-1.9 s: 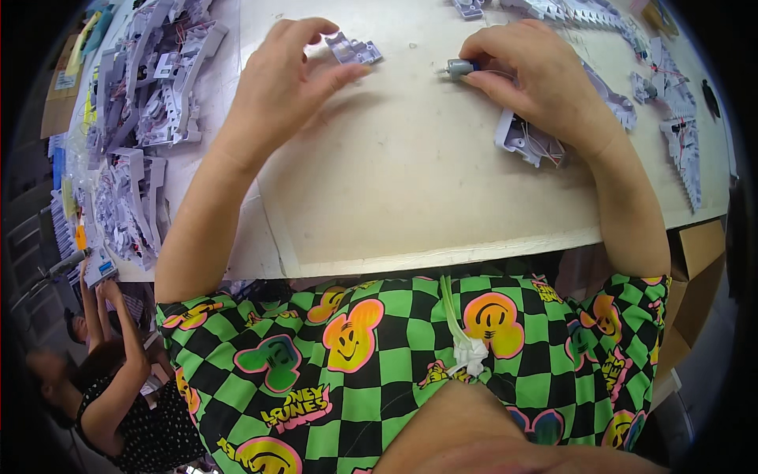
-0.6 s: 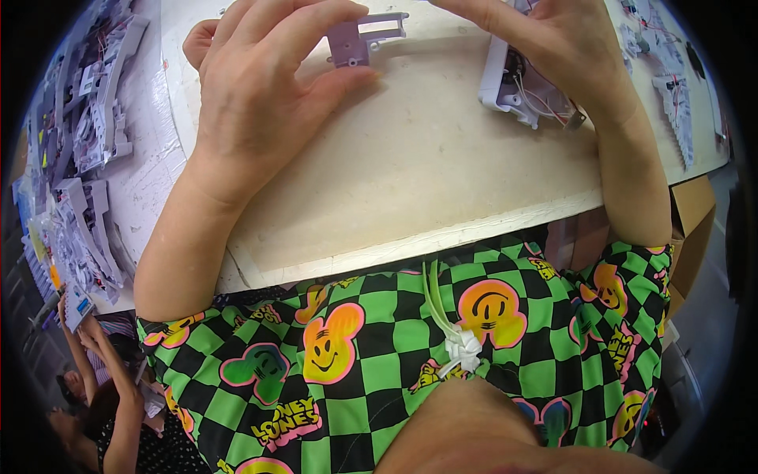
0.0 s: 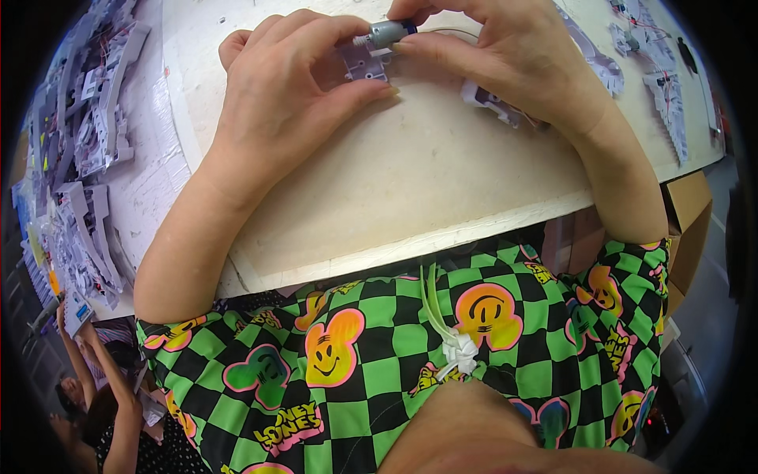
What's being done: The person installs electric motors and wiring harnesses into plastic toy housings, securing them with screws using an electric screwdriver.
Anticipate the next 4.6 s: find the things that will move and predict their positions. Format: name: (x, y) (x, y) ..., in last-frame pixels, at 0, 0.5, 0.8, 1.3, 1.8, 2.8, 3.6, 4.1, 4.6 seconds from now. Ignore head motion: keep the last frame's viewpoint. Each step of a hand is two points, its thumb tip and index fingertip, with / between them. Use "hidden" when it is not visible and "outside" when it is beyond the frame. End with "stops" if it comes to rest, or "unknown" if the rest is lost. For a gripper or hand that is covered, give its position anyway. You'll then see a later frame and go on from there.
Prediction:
left hand: (365, 90)/(362, 32) (373, 92)/(378, 38) (385, 74)/(400, 27) (385, 32)/outside unknown
right hand: (413, 51)/(414, 24) (416, 52)/(417, 24) outside (615, 29)/(607, 11) unknown

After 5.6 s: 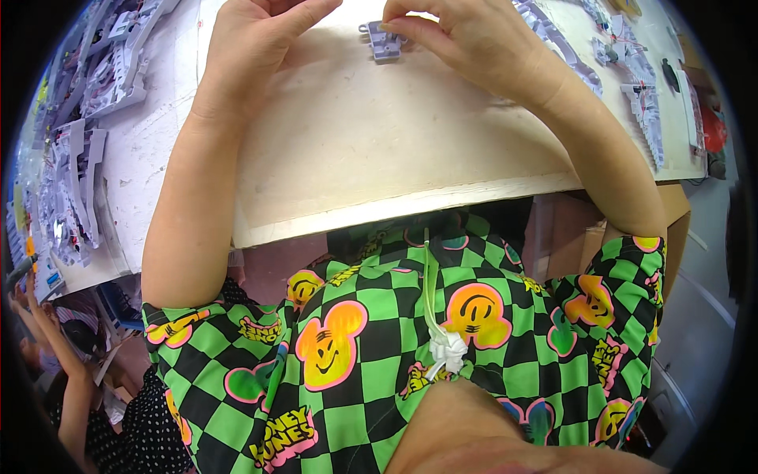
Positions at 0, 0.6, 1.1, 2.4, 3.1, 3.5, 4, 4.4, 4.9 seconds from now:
small lavender plastic motor bracket: (384, 43) (384, 43) (384, 43) (384, 43) (397, 45) (389, 37) (394, 25) stops
triangular lavender toy housing with wires: (551, 45) (551, 45) (551, 45) (551, 45) (551, 45) (551, 45) (532, 44) (541, 44) (541, 44)
small white gear on a shaft: hidden hidden hidden outside (390, 34) hidden hidden hidden hidden
left hand: (330, 0)/(327, 0) (328, 3)/(327, 4) (331, 6)/(331, 4) (371, 37)/(364, 2) (395, 56)/(378, 25) (385, 47)/(395, 18) (410, 35)/outside outside outside
right hand: (399, 26)/(402, 20) (390, 30)/(393, 23) (395, 40)/(394, 41) (412, 5)/outside (412, 39)/(403, 27) (492, 86)/(493, 76) (581, 89)/(608, 55) (644, 81)/(658, 62) unknown

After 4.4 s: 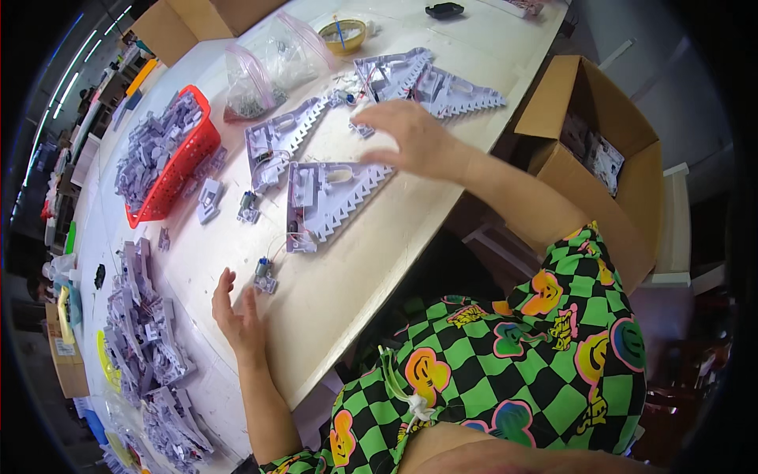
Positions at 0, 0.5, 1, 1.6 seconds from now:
thin blue grease applicator: (340, 34) (340, 34) (321, 12) (339, 6)
left hand: (246, 289)/(226, 270) (212, 286)/(202, 276) (214, 280)/(207, 270) (215, 274)/(209, 265)
right hand: (364, 160)/(357, 120) (340, 45)/(336, 40) (339, 29)/(335, 25) outside

